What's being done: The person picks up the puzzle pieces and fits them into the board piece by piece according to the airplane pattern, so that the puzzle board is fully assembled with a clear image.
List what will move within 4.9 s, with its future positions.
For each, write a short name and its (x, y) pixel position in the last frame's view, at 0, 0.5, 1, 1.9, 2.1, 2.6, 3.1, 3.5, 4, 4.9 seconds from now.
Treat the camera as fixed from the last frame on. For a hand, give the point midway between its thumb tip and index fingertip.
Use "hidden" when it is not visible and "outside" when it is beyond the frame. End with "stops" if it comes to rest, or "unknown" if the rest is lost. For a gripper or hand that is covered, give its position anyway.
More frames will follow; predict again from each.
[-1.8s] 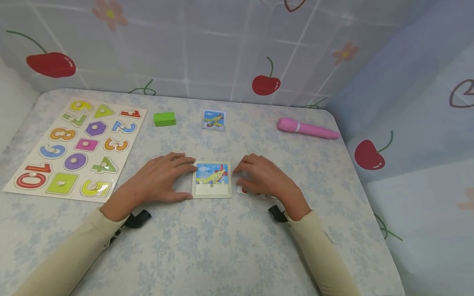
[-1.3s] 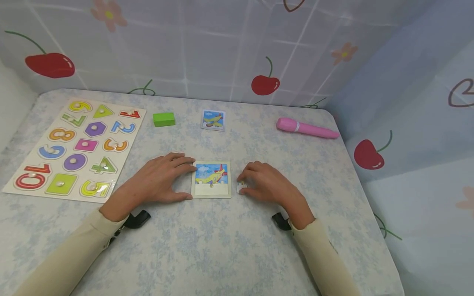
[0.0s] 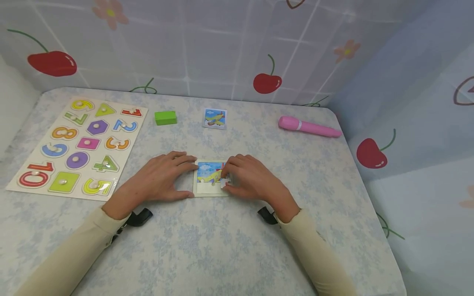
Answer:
white and red puzzle piece: (225, 183) (210, 186) (203, 187) stops
right hand: (226, 184) (210, 187) (204, 189) (204, 191) (206, 189) (221, 184) (238, 180) (251, 183) (261, 188) (264, 190)

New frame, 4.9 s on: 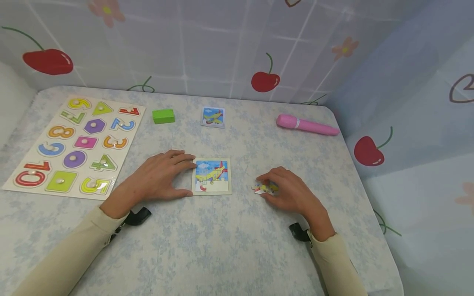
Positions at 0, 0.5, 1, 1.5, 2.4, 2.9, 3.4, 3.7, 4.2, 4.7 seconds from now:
yellow, red and white puzzle piece: (261, 188) (252, 183) (237, 183) (219, 184) (211, 186) stops
right hand: (263, 188) (255, 185) (241, 185) (225, 185) (215, 188) (215, 190) (228, 181) (242, 180) (258, 180) (269, 183)

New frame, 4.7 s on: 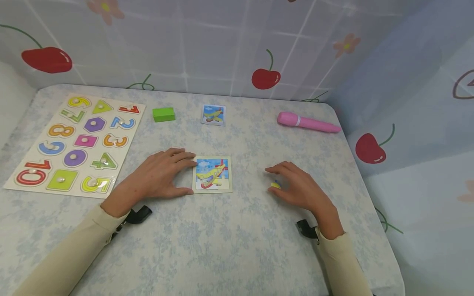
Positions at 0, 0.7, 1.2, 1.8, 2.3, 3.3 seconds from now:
yellow, blue and white puzzle piece: (276, 187) (276, 188) (273, 186) (256, 184) (238, 184) hidden
right hand: (270, 181) (276, 191) (273, 188) (256, 187) (239, 187) unknown

